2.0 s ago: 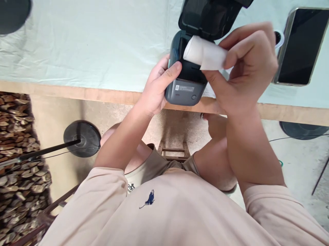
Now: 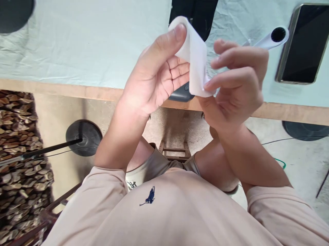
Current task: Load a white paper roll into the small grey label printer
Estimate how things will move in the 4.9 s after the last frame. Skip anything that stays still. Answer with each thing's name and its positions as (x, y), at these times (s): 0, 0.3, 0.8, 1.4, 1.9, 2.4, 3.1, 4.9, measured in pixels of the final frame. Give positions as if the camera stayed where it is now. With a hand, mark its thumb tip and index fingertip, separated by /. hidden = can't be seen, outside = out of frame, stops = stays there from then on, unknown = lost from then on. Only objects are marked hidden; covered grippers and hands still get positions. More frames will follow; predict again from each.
small grey label printer: (183, 79) (183, 79) (183, 79) (183, 67) (184, 67) (188, 73) (188, 72) (193, 64)
white paper roll: (189, 46) (183, 48) (193, 67) (205, 52) (211, 42) (232, 27) (210, 42) (190, 87)
left hand: (181, 13)/(202, 43) (176, 12)/(207, 43) (218, 37)/(206, 76) (171, 46)/(166, 74) (173, 52)/(171, 55) (179, 42)/(198, 64) (179, 51)/(202, 52) (181, 78)/(179, 23)
right hand: (201, 92)/(205, 89) (188, 101)/(191, 81) (193, 84)/(200, 72) (205, 65)/(217, 51) (215, 50)/(225, 37) (242, 34)/(253, 42) (219, 55)/(220, 48) (236, 41)/(216, 21)

